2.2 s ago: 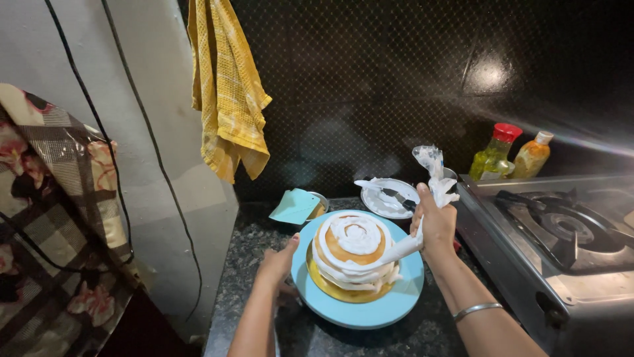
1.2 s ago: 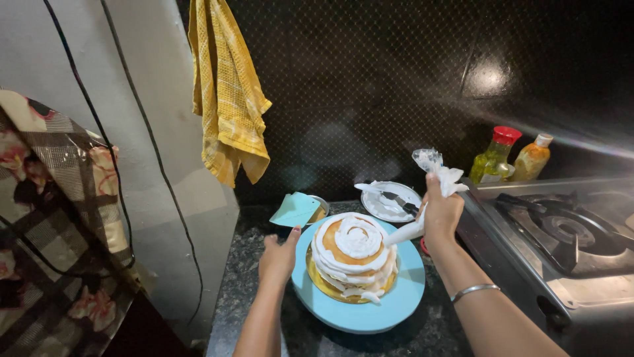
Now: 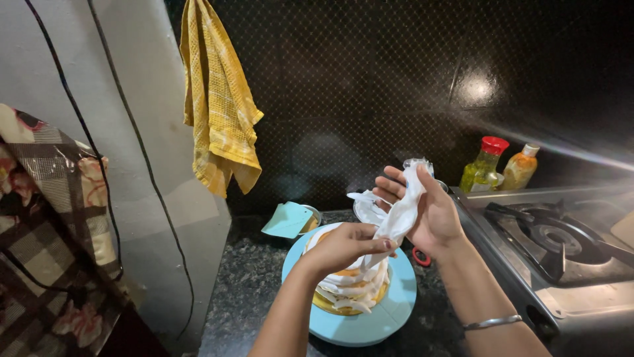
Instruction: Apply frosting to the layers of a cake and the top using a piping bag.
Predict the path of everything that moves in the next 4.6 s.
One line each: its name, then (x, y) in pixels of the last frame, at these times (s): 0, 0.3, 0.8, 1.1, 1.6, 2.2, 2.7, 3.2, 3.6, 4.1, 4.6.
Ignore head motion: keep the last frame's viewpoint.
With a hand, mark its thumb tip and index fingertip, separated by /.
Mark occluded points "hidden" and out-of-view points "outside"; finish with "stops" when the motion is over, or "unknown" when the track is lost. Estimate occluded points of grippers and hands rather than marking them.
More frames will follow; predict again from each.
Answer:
white piping bag: (400, 216) (403, 221) (396, 221) (389, 209) (397, 223) (404, 213) (377, 200) (336, 198) (333, 202) (343, 208) (365, 212)
left hand: (389, 244)/(392, 248) (388, 247)/(386, 231) (395, 186)/(403, 189) (389, 182)/(380, 180) (392, 190)/(392, 190) (408, 189)/(401, 182) (297, 192)/(307, 191) (272, 230)/(294, 230) (275, 236)/(298, 232) stops
right hand: (425, 167)/(389, 171) (425, 166)/(396, 184) (403, 178)/(379, 169) (409, 188)/(382, 191) (404, 191)/(391, 208) (386, 220)/(380, 229) (358, 183)/(367, 207) (314, 178)/(320, 208) (312, 183)/(313, 210) (321, 196)/(323, 191) (342, 203)/(342, 219)

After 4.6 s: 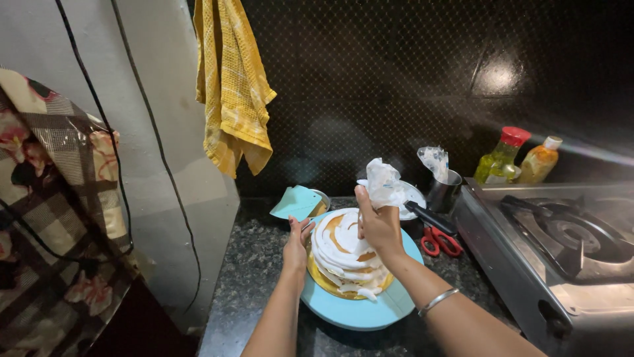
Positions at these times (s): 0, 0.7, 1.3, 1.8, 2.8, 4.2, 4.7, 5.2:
white piping bag: (381, 200) (403, 190) (378, 174) (338, 185) (330, 161) (376, 161) (382, 160) (355, 164)
light blue cake turntable: (360, 282) (360, 277) (362, 276) (361, 278) (356, 271) stops
right hand: (359, 190)/(358, 206) (382, 181)/(384, 200) (361, 159)/(366, 184) (316, 182)/(319, 191) (319, 162)/(326, 174) (364, 155)/(366, 158) (371, 148)/(365, 160) (342, 163)/(348, 160)

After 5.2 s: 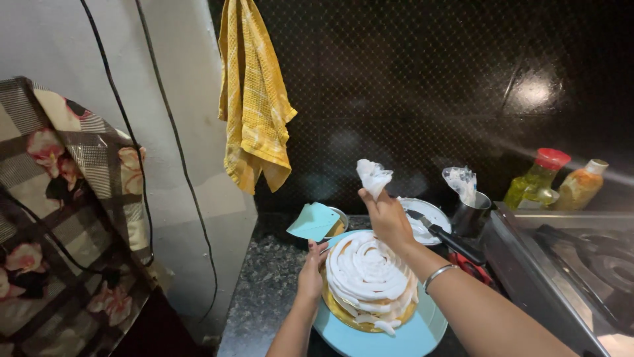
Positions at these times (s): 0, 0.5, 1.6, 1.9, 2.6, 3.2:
white piping bag: (376, 190) (383, 194) (384, 190) (382, 189) (386, 190) (413, 191)
right hand: (363, 190)/(369, 185) (373, 217)/(372, 198) (375, 192)/(371, 203) (373, 190)/(379, 213) (379, 201)/(383, 217) (389, 203)/(380, 215)

